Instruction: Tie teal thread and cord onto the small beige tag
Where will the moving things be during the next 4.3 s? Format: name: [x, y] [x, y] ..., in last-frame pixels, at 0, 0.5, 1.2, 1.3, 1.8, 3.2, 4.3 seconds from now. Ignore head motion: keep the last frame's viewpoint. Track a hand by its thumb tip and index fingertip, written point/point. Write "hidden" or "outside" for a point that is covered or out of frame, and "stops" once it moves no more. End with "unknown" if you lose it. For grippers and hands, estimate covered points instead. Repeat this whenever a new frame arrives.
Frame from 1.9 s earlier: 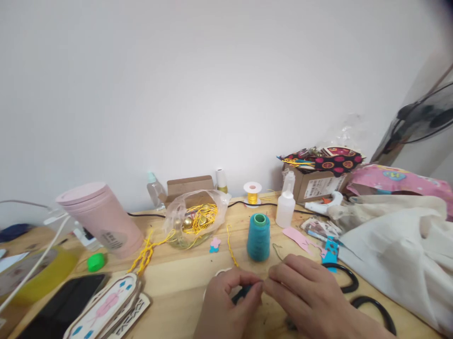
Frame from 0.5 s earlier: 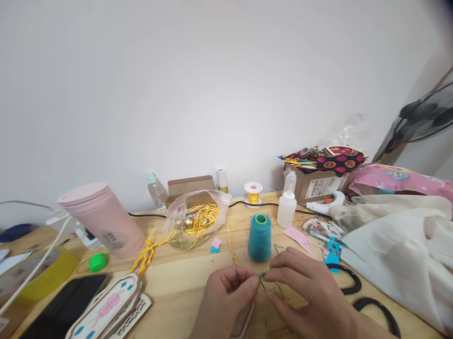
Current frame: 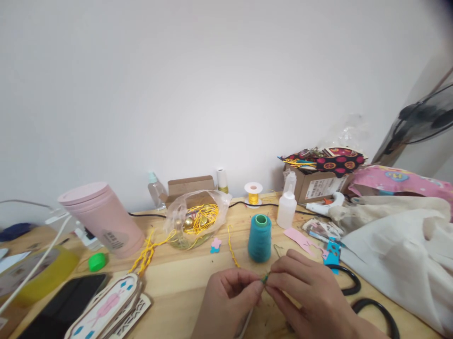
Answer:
teal thread bundle: hidden [246, 293] [250, 302] [252, 302] [254, 298] [244, 297] [242, 292]
thin olive green cord: [265, 279] [265, 278] [264, 294] [265, 292] [271, 292] [266, 292] [265, 283]
left hand: [267, 283]/[265, 287] [257, 285]/[263, 291] [254, 294]/[264, 305] [254, 293]/[264, 305] [265, 301]/[269, 285] [263, 289]/[262, 305] [264, 286]/[264, 299]
right hand: [274, 282]/[268, 295] [273, 284]/[270, 295] [269, 289]/[267, 302] [268, 291]/[269, 302] [279, 290]/[272, 304] [274, 289]/[268, 299] [274, 289]/[269, 293]

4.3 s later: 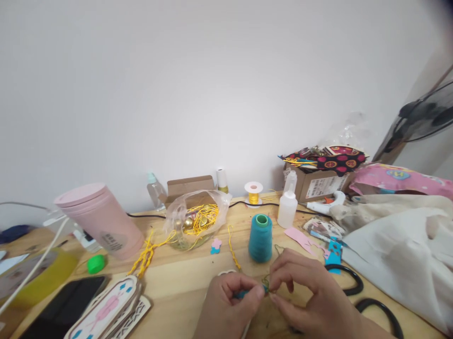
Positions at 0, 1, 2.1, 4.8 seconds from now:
right hand: [275, 290]/[271, 295] [276, 283]/[271, 292] [277, 282]/[271, 292] [282, 286]/[277, 306]

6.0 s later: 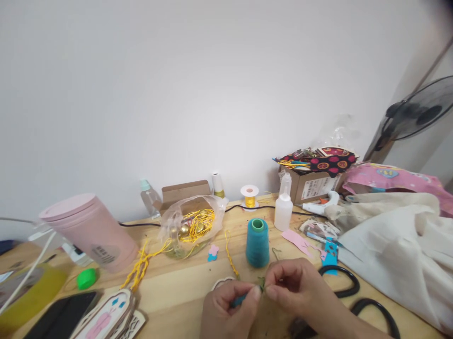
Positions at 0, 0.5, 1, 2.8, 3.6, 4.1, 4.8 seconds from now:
right hand: [265, 294]/[269, 299] [272, 287]/[269, 296] [274, 289]/[272, 305] [262, 293]/[269, 300] [275, 286]/[268, 293] stops

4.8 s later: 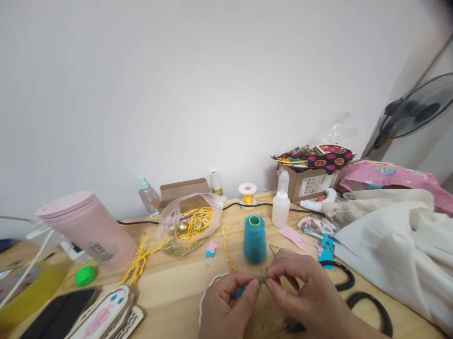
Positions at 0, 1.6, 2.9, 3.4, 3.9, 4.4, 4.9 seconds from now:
teal thread bundle: [240, 292] hidden [231, 291] [234, 291] hidden hidden hidden
right hand: [270, 279]/[268, 293] [267, 274]/[261, 284] [265, 281]/[257, 284] [262, 278]/[258, 283] [268, 281]/[261, 290] [266, 290]/[262, 298] [266, 289]/[260, 294]

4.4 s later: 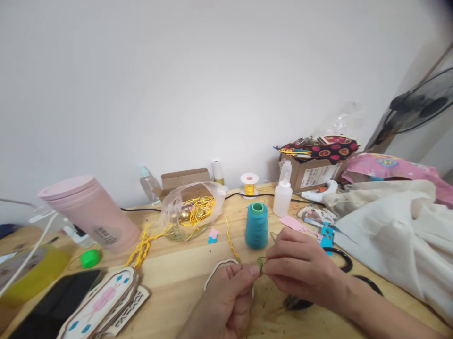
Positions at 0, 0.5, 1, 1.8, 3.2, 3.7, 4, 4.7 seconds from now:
thin olive green cord: [261, 265] [261, 266] [261, 267] [262, 269] [265, 274] [262, 274] [261, 273] [260, 270]
left hand: [260, 264]/[242, 284] [260, 263]/[242, 283] [260, 265]/[240, 284] [261, 265]/[239, 287] [264, 276]/[241, 291] [261, 272]/[240, 289] [258, 272]/[238, 287] [258, 269]/[242, 286]
right hand: [269, 270]/[265, 278] [269, 270]/[263, 274] [270, 271]/[263, 275] [271, 268]/[263, 279] [277, 287]/[269, 287] [273, 271]/[260, 273] [266, 269]/[256, 273] [263, 268]/[257, 275]

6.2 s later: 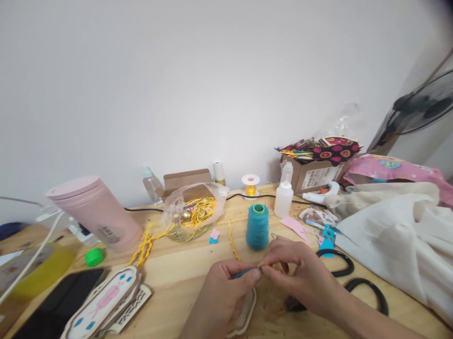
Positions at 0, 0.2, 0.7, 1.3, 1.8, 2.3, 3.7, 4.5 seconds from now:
teal thread bundle: [241, 274] [239, 274] [241, 277] [241, 276] [244, 279] [243, 280] [243, 281] [245, 283]
left hand: [263, 268]/[264, 275] [261, 267]/[262, 276] [262, 277]/[263, 280] [261, 275]/[263, 280] [263, 276]/[271, 278] [266, 273]/[270, 281] [263, 273]/[258, 279] [262, 277]/[270, 289]
right hand: [264, 266]/[258, 274] [265, 266]/[257, 272] [269, 273]/[263, 277] [270, 270]/[265, 279] [273, 271]/[268, 279] [274, 280]/[267, 282] [275, 279]/[264, 282] [273, 274]/[261, 279]

